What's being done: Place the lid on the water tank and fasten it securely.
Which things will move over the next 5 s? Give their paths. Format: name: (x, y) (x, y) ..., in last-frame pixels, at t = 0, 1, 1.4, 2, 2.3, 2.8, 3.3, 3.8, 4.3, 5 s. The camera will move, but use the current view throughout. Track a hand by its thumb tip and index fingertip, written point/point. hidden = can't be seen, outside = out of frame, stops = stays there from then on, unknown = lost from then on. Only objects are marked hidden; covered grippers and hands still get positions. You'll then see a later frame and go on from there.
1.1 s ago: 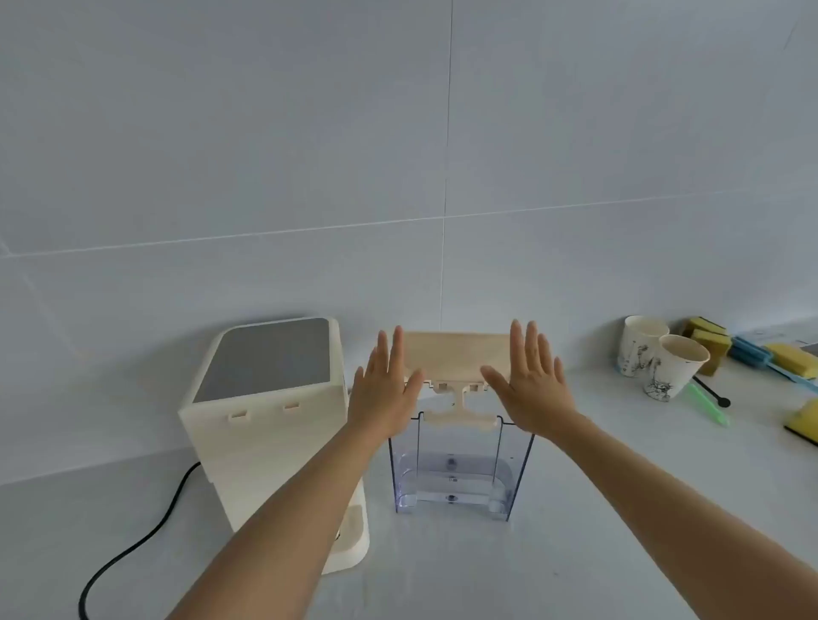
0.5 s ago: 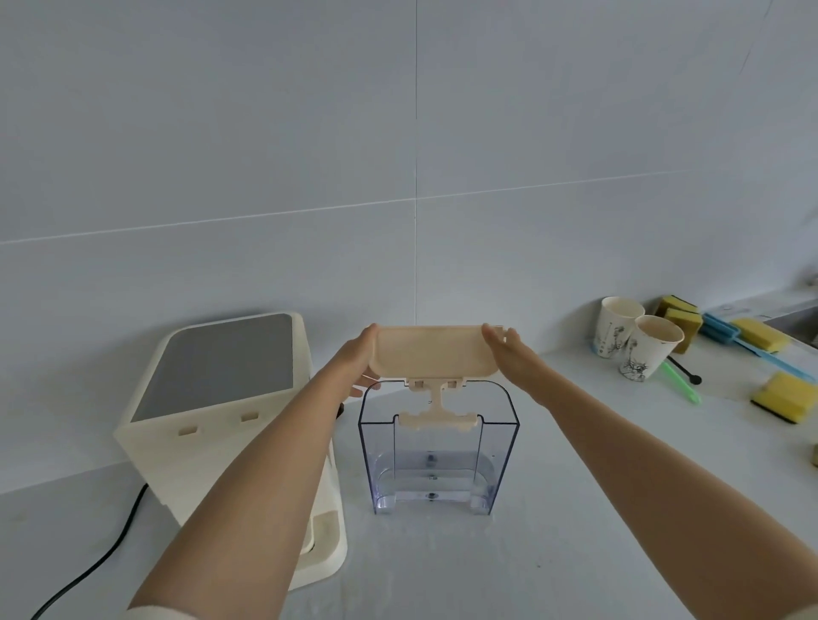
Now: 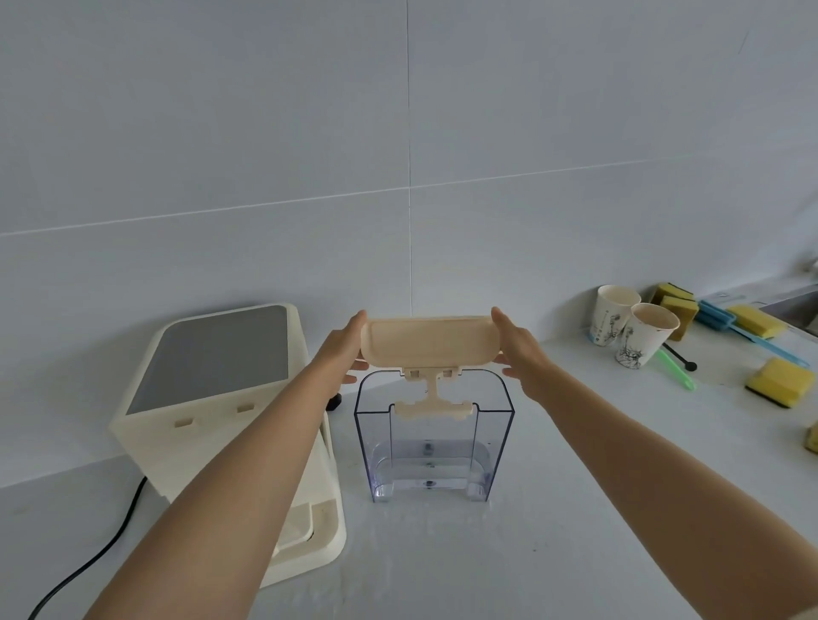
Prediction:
clear plastic water tank: (432, 441) (432, 441) (432, 441) (433, 447) (431, 450) (432, 476) (419, 485) (421, 485) (421, 469) (426, 453)
cream water tank lid: (429, 343) (433, 387) (434, 389) (432, 388) (430, 391) (426, 407) (420, 408) (427, 400) (424, 397) (424, 393)
left hand: (363, 313)/(375, 337) (360, 390)/(378, 380) (362, 398)/(372, 405) (398, 390)/(372, 426) (394, 383)/(378, 402) (405, 371)/(406, 384) (430, 370)/(403, 364) (471, 446)/(402, 396) (432, 447)/(399, 412) (384, 429)/(368, 363)
right hand: (490, 309)/(481, 333) (506, 396)/(492, 377) (504, 392)/(515, 377) (471, 370)/(468, 375) (470, 384)/(471, 392) (439, 430)/(455, 432) (439, 395)/(454, 409) (404, 362)/(391, 355) (422, 367)/(420, 351) (449, 391)/(461, 361)

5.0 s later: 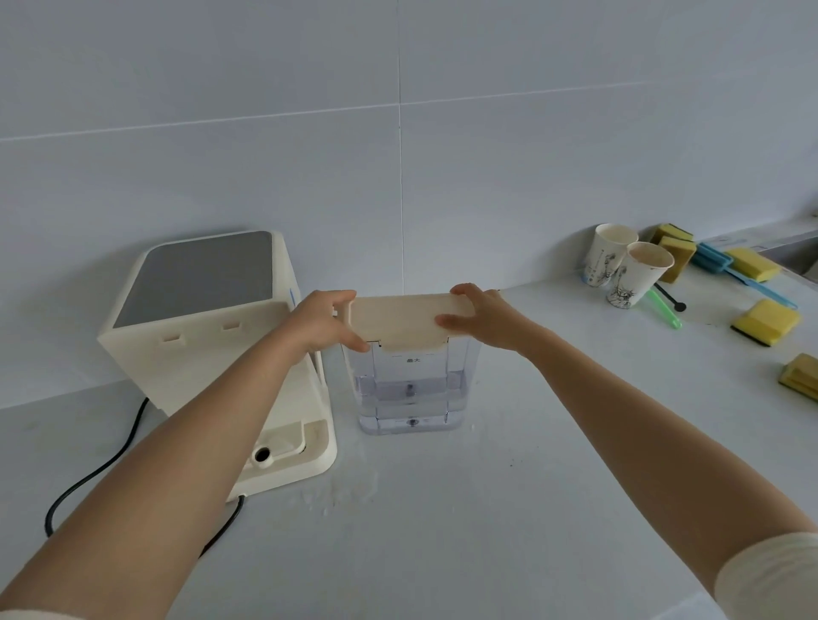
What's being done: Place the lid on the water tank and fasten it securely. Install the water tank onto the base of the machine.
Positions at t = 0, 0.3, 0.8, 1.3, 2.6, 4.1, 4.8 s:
clear plastic water tank: (410, 375) (412, 376) (407, 374) (380, 383) (208, 404) (216, 415) (215, 419)
cream water tank lid: (409, 318) (411, 318) (407, 315) (373, 311) (202, 325) (208, 338) (196, 340)
left hand: (369, 351)/(355, 290) (380, 373)/(339, 308) (381, 369)/(359, 328) (352, 383)/(326, 351) (161, 411)/(159, 367) (172, 418)/(158, 375) (168, 407)/(113, 354)
right hand: (433, 315)/(448, 289) (446, 363)/(478, 287) (433, 377)/(451, 319) (417, 380)/(418, 318) (248, 397)/(264, 332) (254, 409)/(280, 338) (250, 399)/(297, 308)

